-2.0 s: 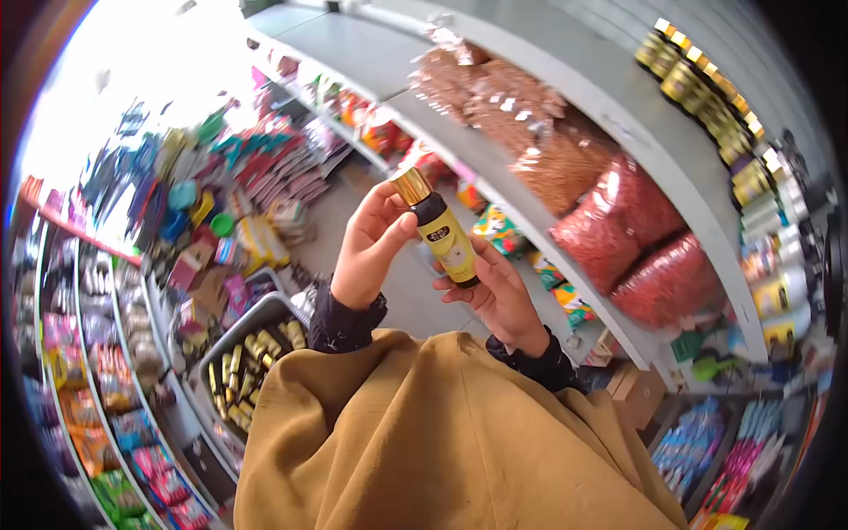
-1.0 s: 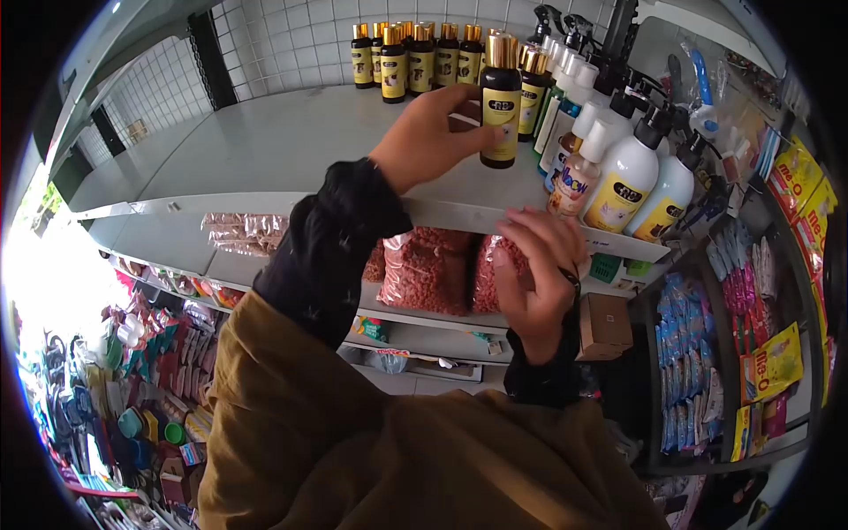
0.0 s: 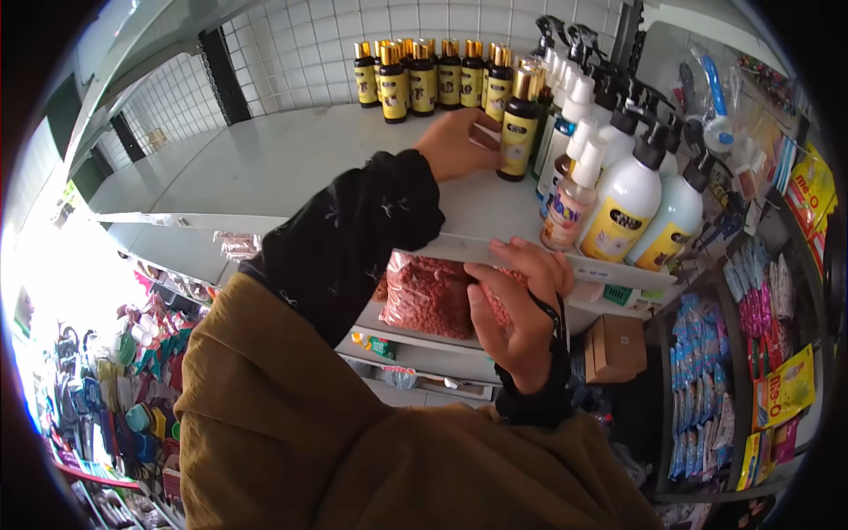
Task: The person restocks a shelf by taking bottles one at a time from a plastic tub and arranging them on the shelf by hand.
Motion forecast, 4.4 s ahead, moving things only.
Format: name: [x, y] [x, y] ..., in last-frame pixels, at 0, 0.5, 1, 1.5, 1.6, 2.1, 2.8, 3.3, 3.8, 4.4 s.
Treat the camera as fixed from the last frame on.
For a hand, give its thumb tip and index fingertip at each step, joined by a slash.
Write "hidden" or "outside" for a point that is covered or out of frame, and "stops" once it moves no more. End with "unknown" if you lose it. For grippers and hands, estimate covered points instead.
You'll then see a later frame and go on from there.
left hand: [503, 162]/[493, 136] [508, 163]/[499, 143] [512, 160]/[498, 140] [521, 162]/[497, 145] [523, 163]/[497, 144] [513, 147]/[486, 128] [218, 489]/[217, 482] outside outside outside
right hand: [479, 295]/[476, 274] [478, 297]/[474, 275] [475, 297]/[472, 277] [473, 298]/[472, 277] [471, 298]/[470, 275] [473, 297]/[473, 276] [264, 378]/[254, 356] [279, 521]/[265, 512] outside/[259, 522] [255, 517]/[259, 513]

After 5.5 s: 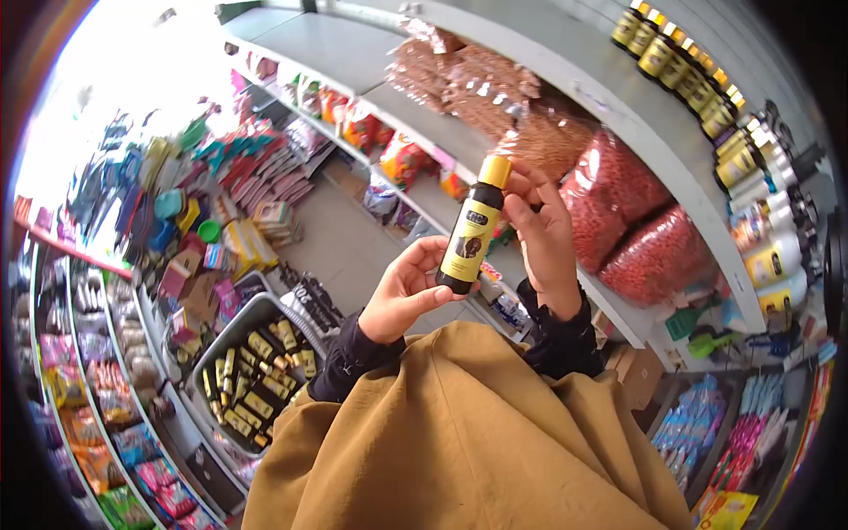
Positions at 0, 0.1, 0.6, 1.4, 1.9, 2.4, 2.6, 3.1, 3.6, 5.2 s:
dark bottle with yellow label and gold cap: [473, 229] [518, 222] [668, 225] [735, 160] [731, 69] [712, 82] [710, 90] stops
left hand: [451, 294]/[456, 244] [489, 286]/[495, 237] [588, 274]/[609, 213] [667, 208]/[695, 152] [632, 102]/[642, 55] [595, 103]/[601, 72] stops
right hand: [508, 196]/[513, 160] [541, 213]/[552, 163] [666, 245]/[704, 175] [758, 181]/[784, 166] [758, 66]/[759, 55] [718, 63]/[726, 56] [718, 76]/[727, 69] [720, 84]/[728, 77] [720, 83]/[727, 78] [721, 76]/[721, 73]

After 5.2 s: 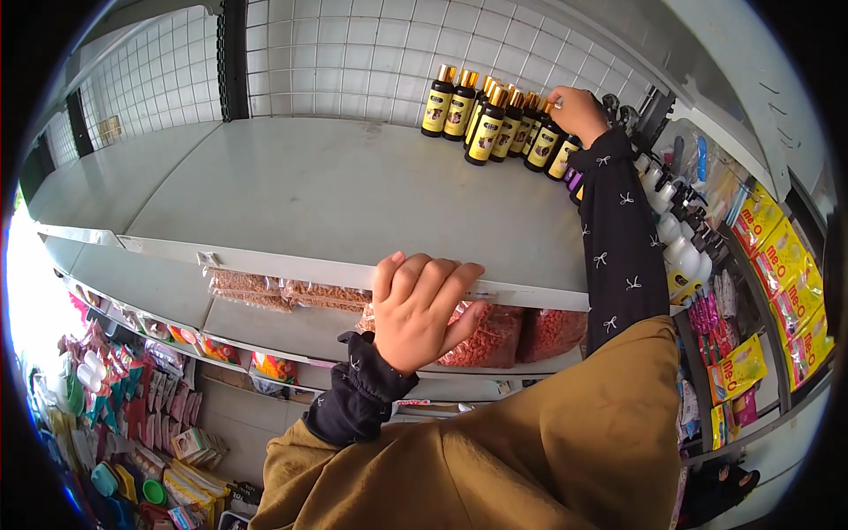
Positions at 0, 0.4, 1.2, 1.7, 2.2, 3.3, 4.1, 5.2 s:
dark bottle with yellow label and gold cap: [545, 142] [544, 140] [540, 147] [525, 139] hidden hidden hidden hidden
right hand: [554, 110]/[552, 104] [555, 108]/[553, 95] [543, 166]/[528, 154] [522, 152]/[530, 144] [596, 284]/[585, 215] outside outside outside

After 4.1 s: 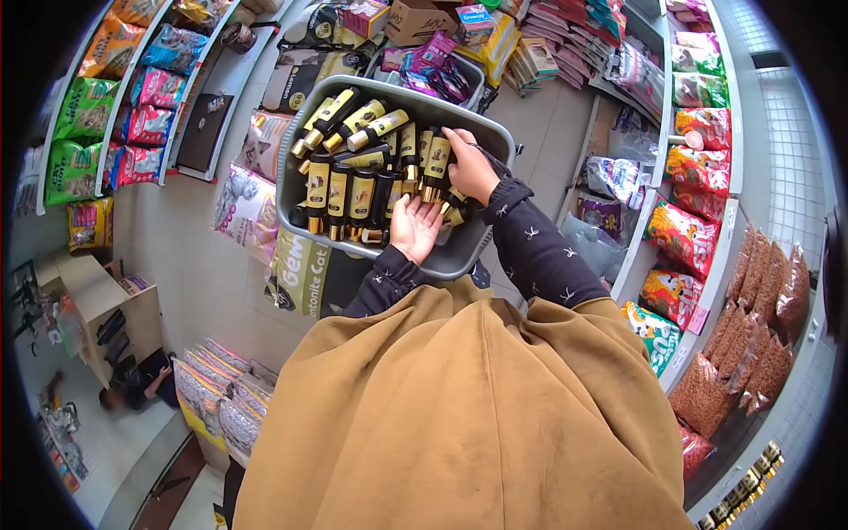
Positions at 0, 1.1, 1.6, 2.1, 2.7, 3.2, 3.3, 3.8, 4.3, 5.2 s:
dark bottle with yellow label and gold cap: [318, 189] [327, 186] [367, 188] [535, 261] [680, 466] [675, 518] [673, 522] outside outside outside
left hand: [403, 194]/[420, 193] [304, 223]/[313, 215] [320, 215]/[314, 195] [498, 228]/[498, 171] [667, 492]/[684, 465] outside/[677, 513] [666, 529]/[672, 523] outside [665, 529]/[655, 529] [669, 523]/[663, 523]
right hand: [453, 161]/[444, 127] [355, 181]/[337, 146] [409, 187]/[411, 165] [564, 316]/[557, 279] [646, 502]/[665, 468] outside/[655, 522] outside outside outside outside

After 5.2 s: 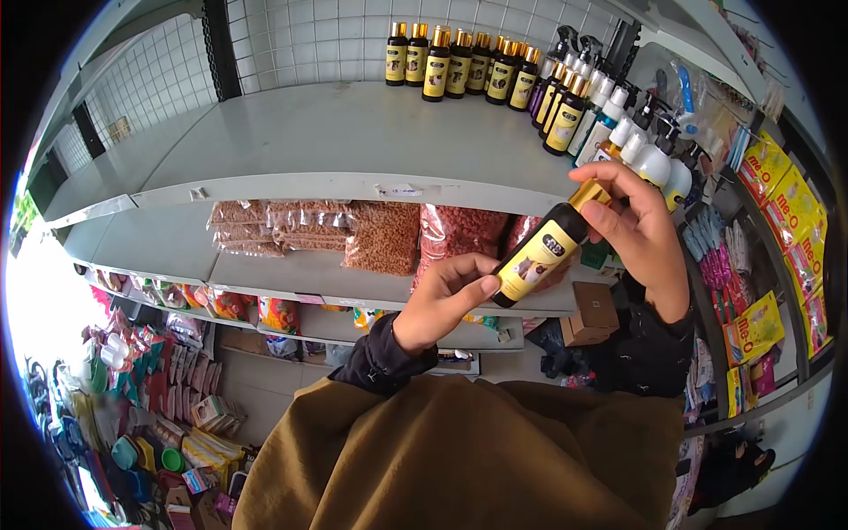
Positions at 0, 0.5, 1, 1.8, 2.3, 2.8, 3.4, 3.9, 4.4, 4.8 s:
dark bottle with yellow label and gold cap: [545, 249] [522, 225] [526, 108] [461, 69] [462, 74] [449, 75] [440, 76] stops
left hand: [496, 282]/[507, 274] [472, 266]/[488, 262] [402, 206]/[393, 170] [407, 212]/[401, 172] [405, 214]/[400, 172] unknown
right hand: [584, 207]/[577, 183] [555, 169]/[544, 153] [566, 58]/[552, 45] [468, 26]/[461, 19] [464, 37]/[460, 30] [452, 39]/[450, 33] [441, 39]/[441, 31] [439, 40]/[444, 28] [430, 77]/[453, 60] [430, 84]/[445, 72]

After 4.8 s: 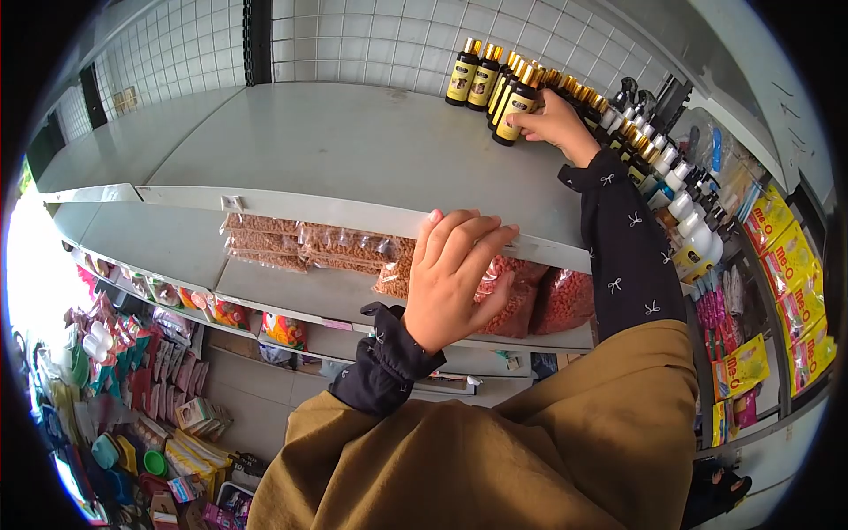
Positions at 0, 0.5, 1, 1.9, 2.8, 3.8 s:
left hand: [501, 276]/[511, 231] [502, 276]/[511, 232] [499, 276]/[513, 231] [390, 470]/[376, 462] outside outside
right hand: [509, 117]/[520, 105] [508, 118]/[520, 106] [536, 88]/[561, 77] [420, 443]/[400, 427] outside outside

